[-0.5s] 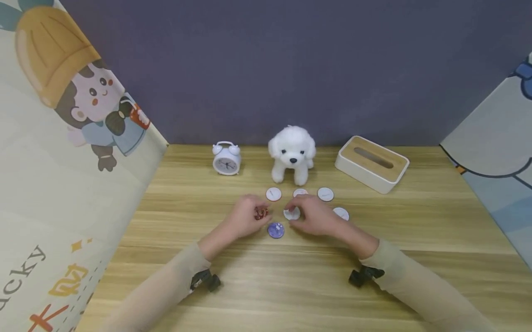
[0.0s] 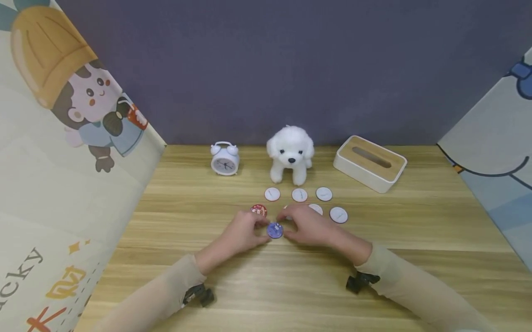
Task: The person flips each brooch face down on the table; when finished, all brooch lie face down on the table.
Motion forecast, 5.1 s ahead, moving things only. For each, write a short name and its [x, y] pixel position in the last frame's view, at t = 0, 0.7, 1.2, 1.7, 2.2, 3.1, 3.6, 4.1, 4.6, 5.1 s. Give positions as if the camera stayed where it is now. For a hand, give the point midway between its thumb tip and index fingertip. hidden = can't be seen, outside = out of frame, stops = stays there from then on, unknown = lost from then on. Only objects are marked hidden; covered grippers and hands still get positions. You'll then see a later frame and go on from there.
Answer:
round brooch with blue-purple front and white back: [275, 231] [276, 217] [276, 206] [274, 209] [273, 220] [273, 226] stops
round brooch with red patterned front and white back: [258, 211] [258, 211] [258, 211] [258, 211] [258, 211] [259, 212] [261, 211] [263, 201] [263, 190] [262, 191]
left hand: [273, 234] [274, 220] [273, 207] [275, 211] [273, 225] [257, 214] [260, 215] [260, 204] [257, 191] [257, 191]
right hand: [282, 229] [282, 222] [284, 211] [279, 207] [275, 221] [270, 213] [269, 212] [270, 201] [272, 193] [271, 192]

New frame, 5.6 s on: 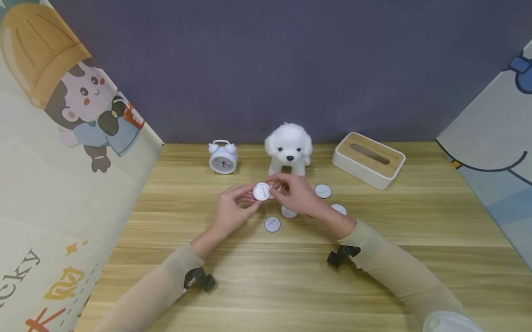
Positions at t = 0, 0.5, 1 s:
left hand: [260, 194] [261, 200] [262, 206]
right hand: [270, 187] [267, 197] [265, 204]

